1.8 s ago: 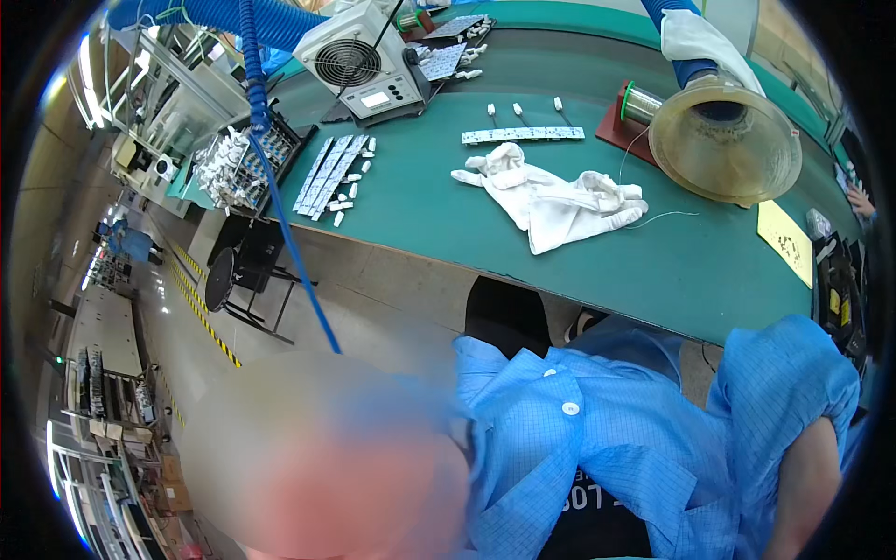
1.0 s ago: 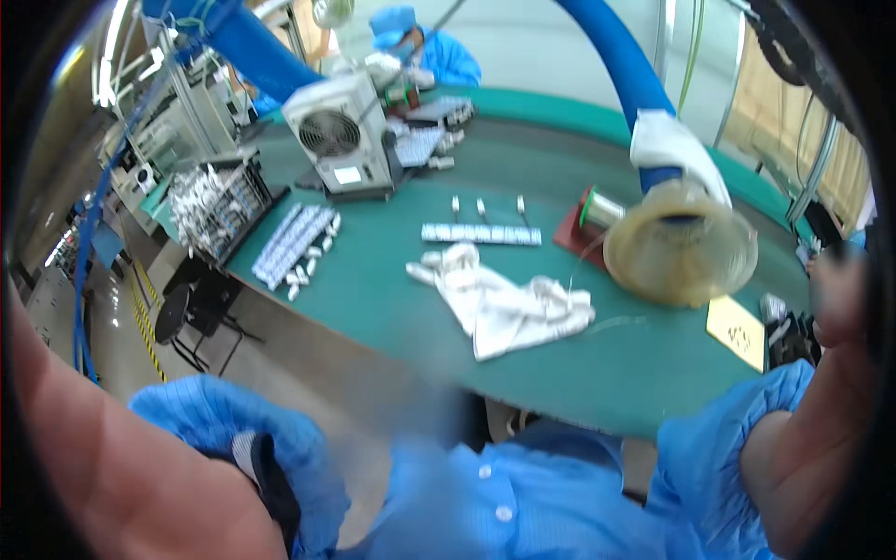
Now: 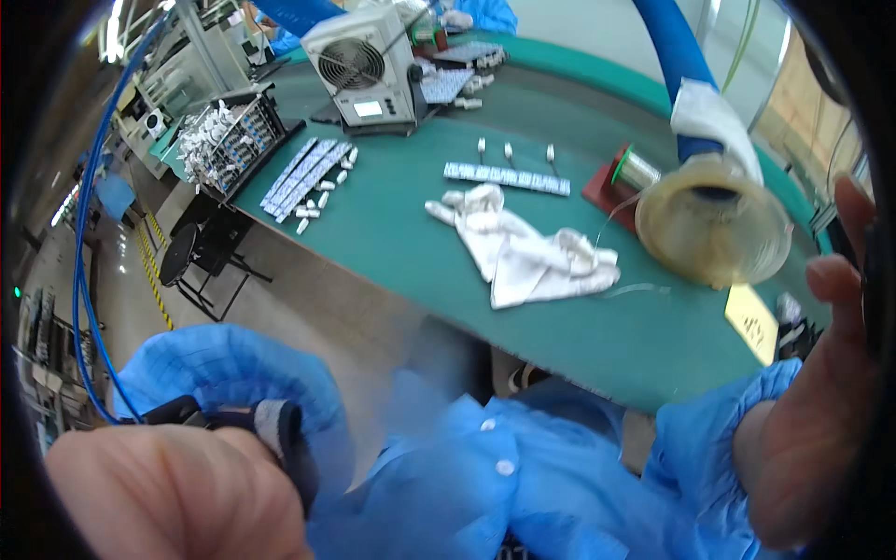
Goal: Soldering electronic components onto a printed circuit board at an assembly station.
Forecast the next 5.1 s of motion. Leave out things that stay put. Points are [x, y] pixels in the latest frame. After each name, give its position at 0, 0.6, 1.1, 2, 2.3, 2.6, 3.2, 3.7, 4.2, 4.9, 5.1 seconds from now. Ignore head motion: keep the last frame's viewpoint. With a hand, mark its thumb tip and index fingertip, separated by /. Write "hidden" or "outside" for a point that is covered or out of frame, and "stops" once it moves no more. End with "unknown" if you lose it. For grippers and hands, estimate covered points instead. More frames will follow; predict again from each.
right hand: [767, 417]/[790, 377] [536, 423]/[534, 409] [531, 427]/[530, 415] [542, 317]/[549, 293] [532, 323]/[546, 307] [548, 295]/[566, 285] [578, 300]/[590, 288] [632, 253]/[634, 249] [589, 264]/[601, 266] [558, 282]/[566, 280] [535, 303]/[539, 296]

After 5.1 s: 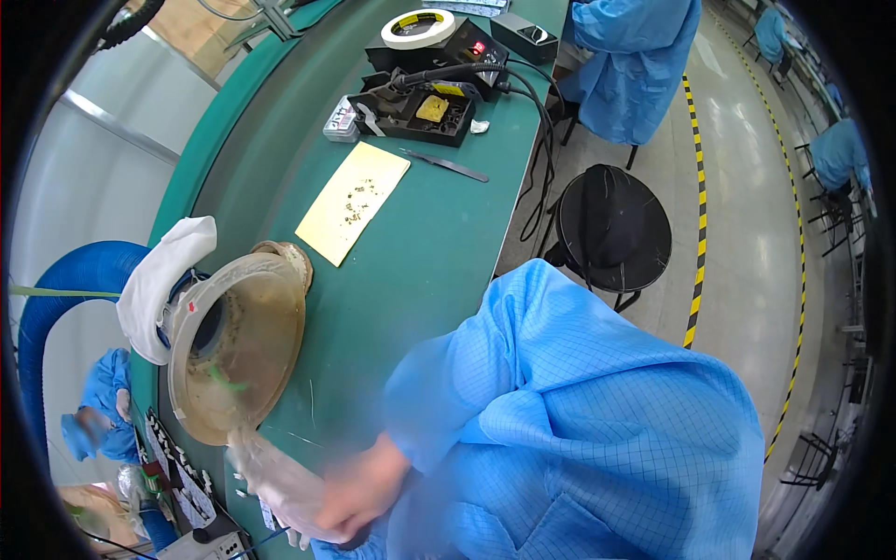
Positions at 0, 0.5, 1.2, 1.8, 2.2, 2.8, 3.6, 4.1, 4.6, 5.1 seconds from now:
left hand: [269, 473]/[254, 446] [289, 523]/[236, 468] [293, 471]/[297, 451] [305, 463]/[304, 439] [319, 444]/[315, 435] [318, 436]/[316, 425] [339, 449]/[332, 443] [361, 546]/[335, 540] [363, 512]/[344, 516] [352, 513]/[342, 524]
right hand: [353, 530]/[347, 524] [387, 533]/[380, 528] [385, 517]/[379, 511] [542, 16]/outside [523, 51]/[549, 25] [523, 59]/[518, 26] [453, 410]/[455, 416] [410, 443]/[411, 452] [410, 436]/[408, 451] [406, 431]/[406, 448]

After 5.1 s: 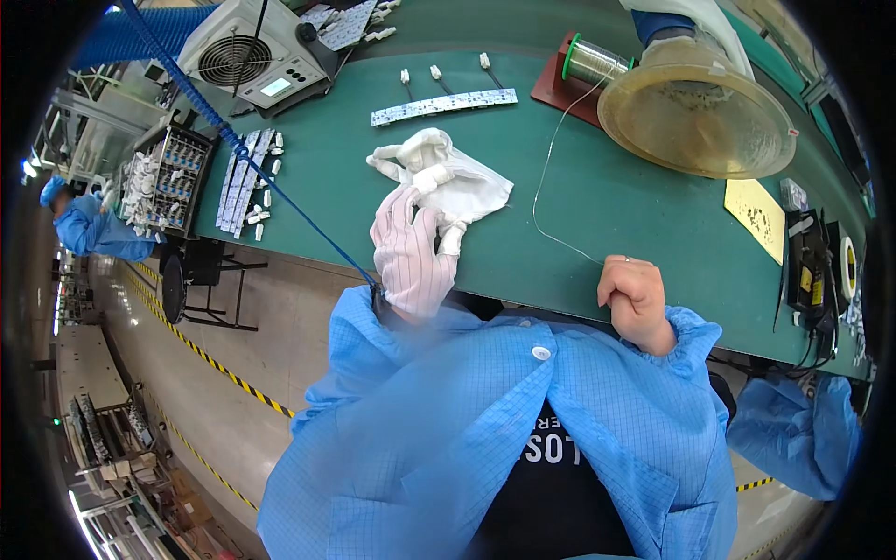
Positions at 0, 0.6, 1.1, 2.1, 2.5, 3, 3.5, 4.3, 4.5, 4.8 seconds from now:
LED circuit board strip with three wired connectors: [444, 104] [444, 104] [444, 104] [444, 104] [444, 104] [444, 104] [444, 104] [480, 221] [488, 223] [518, 230]
left hand: [458, 229]/[438, 219] [510, 297]/[497, 285] [502, 300]/[501, 295] [527, 333]/[530, 315] [564, 380]/[567, 365] [575, 394]/[574, 383] [400, 115]/[375, 82] [468, 249]/[447, 221] [476, 253]/[436, 213] [444, 269]/[391, 214]
right hand: [617, 294]/[609, 301] [517, 241]/[481, 236] [493, 245]/[469, 228] [530, 299]/[532, 225] [571, 299]/[523, 197] [593, 266]/[551, 172] [632, 212]/[601, 222] [523, 241]/[535, 200] [536, 259]/[558, 214] [626, 283]/[689, 167]

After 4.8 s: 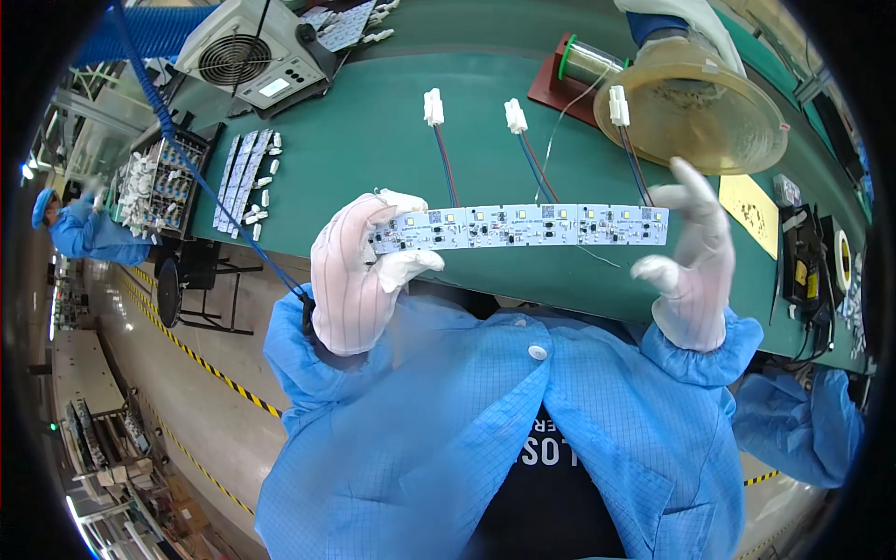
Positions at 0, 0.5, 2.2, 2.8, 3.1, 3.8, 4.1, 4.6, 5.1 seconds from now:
LED circuit board strip with three wired connectors: [518, 225] [525, 234] [524, 226] [528, 231] [527, 229] [446, 83] stops
LED circuit board strip with three wired connectors: hidden hidden hidden hidden hidden hidden hidden [204, 149] [537, 188]
left hand: [447, 263]/[394, 208] [459, 252]/[433, 207] [429, 245]/[422, 212] [411, 254]/[399, 203] [406, 246]/[398, 184] [386, 102]/[366, 77] [268, 146]/[259, 145] [208, 136]/[211, 132] [526, 164]/[537, 154]
right hand: [626, 273]/[684, 161] [659, 238]/[629, 231] [657, 229]/[628, 215] [631, 281]/[650, 201] [624, 277]/[641, 213] [633, 231]/[643, 186] [621, 237]/[618, 206] [614, 237]/[615, 220] [589, 277]/[612, 207]

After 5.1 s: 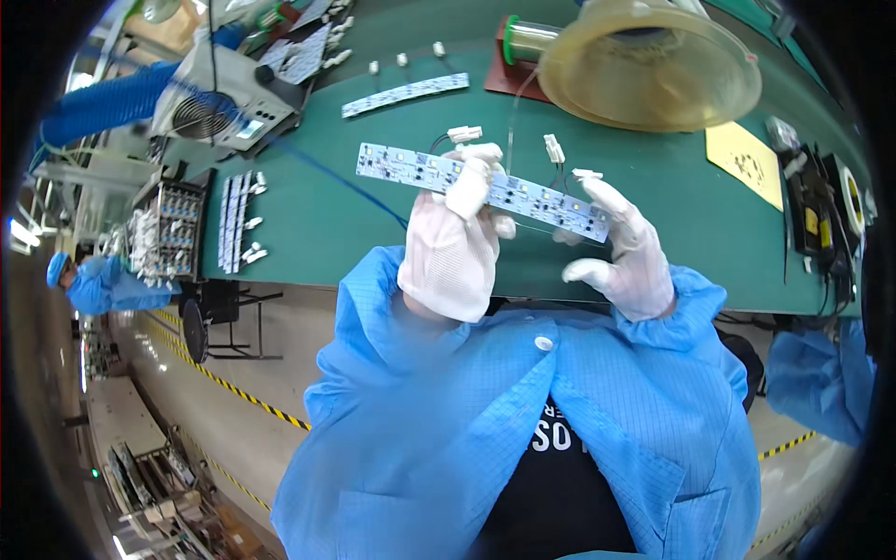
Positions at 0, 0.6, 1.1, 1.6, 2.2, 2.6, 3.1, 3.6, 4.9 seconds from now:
LED circuit board strip with three wired connectors: [486, 186] [493, 224] [502, 224] [491, 207] [495, 260] [525, 223] [547, 207] [532, 211] [507, 216]
left hand: [467, 165]/[481, 151] [484, 195]/[502, 192] [501, 202]/[506, 186] [474, 193]/[498, 178] [407, 184]/[466, 192] [400, 194]/[403, 169] [393, 284]/[382, 176] [445, 255]/[406, 197] [429, 256]/[386, 211]
right hand: [565, 266]/[578, 188] [649, 225]/[600, 178] [618, 198]/[628, 181] [565, 259]/[590, 178] [584, 288]/[584, 224] [598, 256]/[609, 201] [619, 238]/[628, 183] [637, 243]/[631, 170] [628, 217]/[609, 170]

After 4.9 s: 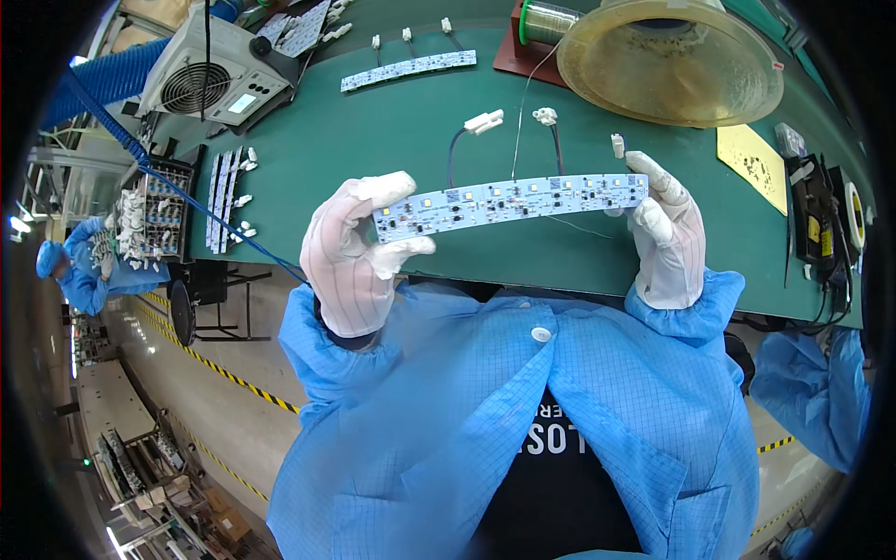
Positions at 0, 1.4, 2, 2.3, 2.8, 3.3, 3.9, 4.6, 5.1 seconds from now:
LED circuit board strip with three wired connectors: [512, 200] [522, 206] [405, 82] stops
LED circuit board strip with three wired connectors: hidden hidden hidden hidden [220, 186] [401, 153] [510, 196] [526, 177] [512, 224]
left hand: [434, 238]/[389, 188] [438, 249]/[410, 200] [333, 93]/[333, 77] [302, 110]/[289, 100] [229, 196]/[219, 204] [419, 151]/[432, 134] [479, 175]/[517, 147] [324, 205]/[506, 136] [411, 146]/[513, 143]
right hand: [643, 209]/[624, 159] [663, 185]/[620, 173] [613, 225]/[592, 192] [612, 225]/[589, 196] [607, 228]/[585, 201] [598, 236]/[596, 173] [601, 249]/[604, 191] [633, 227]/[630, 173] [618, 252]/[611, 196]

